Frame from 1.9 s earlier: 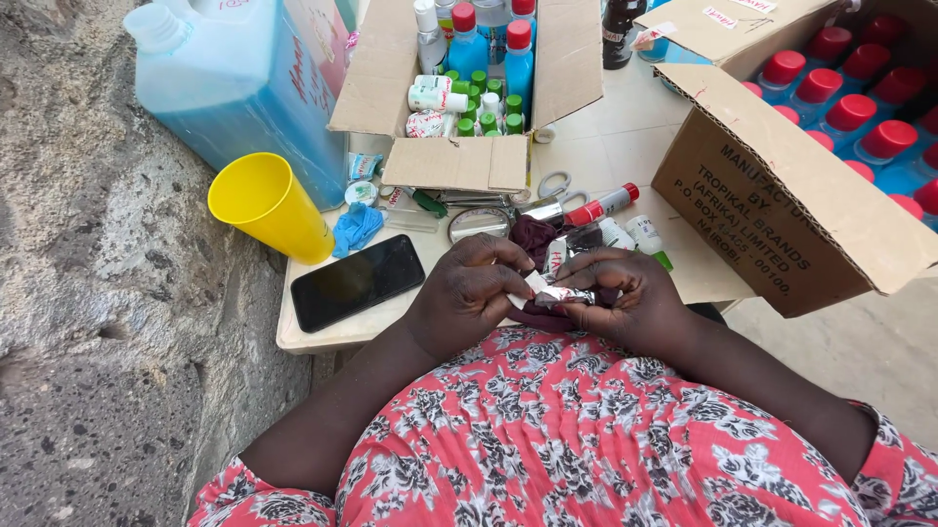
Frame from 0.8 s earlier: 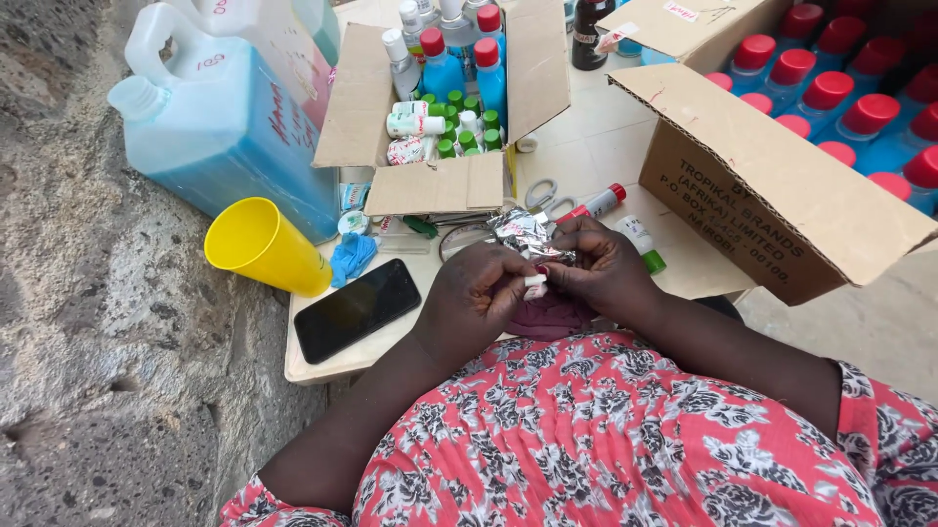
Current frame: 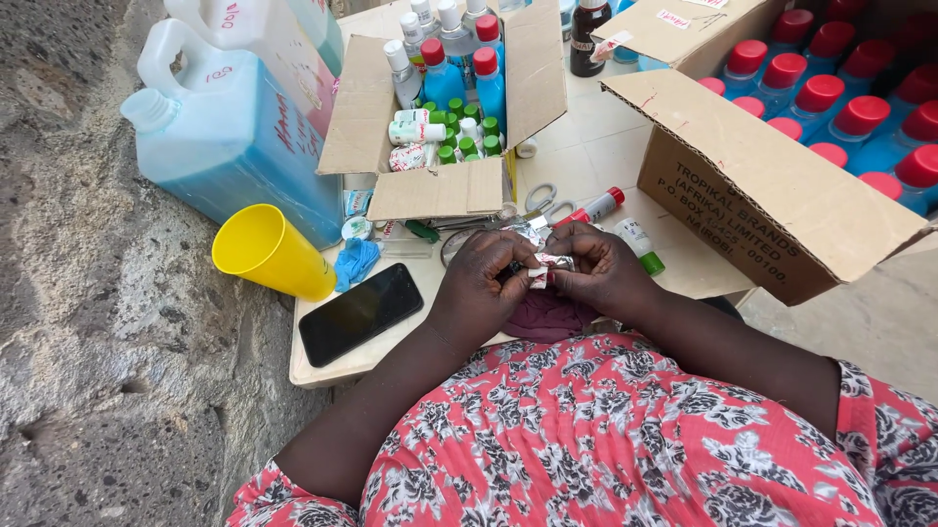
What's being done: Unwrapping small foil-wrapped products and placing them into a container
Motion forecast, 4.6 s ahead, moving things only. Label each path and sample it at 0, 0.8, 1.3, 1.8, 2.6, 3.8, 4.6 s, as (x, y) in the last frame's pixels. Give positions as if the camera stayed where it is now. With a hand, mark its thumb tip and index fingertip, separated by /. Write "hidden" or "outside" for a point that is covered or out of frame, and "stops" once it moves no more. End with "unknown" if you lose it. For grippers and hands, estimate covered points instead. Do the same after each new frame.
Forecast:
crumpled silver foil wrapper with red and white labels: (547, 262) (542, 262) (529, 263) (538, 262) (536, 256) (543, 256) (558, 247)
left hand: (532, 267)/(535, 268) (528, 275)/(518, 273) (518, 258)/(501, 259) (524, 276)/(505, 277) (488, 281)/(483, 270) (448, 270)/(449, 245) (486, 258)/(489, 253)
right hand: (555, 274)/(552, 261) (545, 278)/(543, 253) (555, 271)/(556, 252) (555, 258)/(554, 255) (561, 262)/(560, 249) (569, 253)/(569, 248) (597, 243)/(595, 234)

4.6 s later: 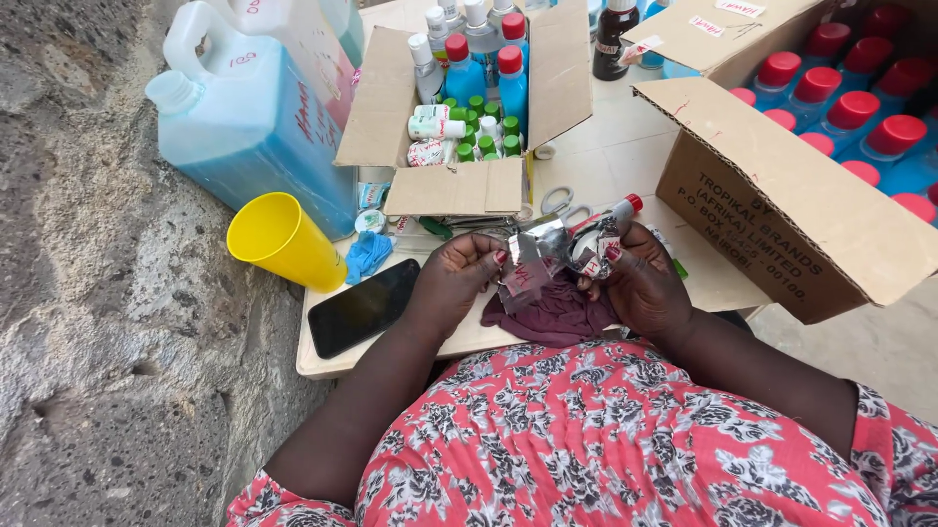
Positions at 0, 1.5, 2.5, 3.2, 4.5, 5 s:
crumpled silver foil wrapper with red and white labels: (575, 250) (574, 254) (549, 260) stops
left hand: (500, 257)/(504, 253) (495, 278)/(496, 274) (490, 257)/(489, 254) (524, 273)/(527, 266) (492, 254)/(498, 249) (468, 239)/(475, 236)
right hand: (614, 248)/(613, 239) (601, 256)/(599, 244) (577, 211)/(569, 216) (578, 212)/(573, 222) stops

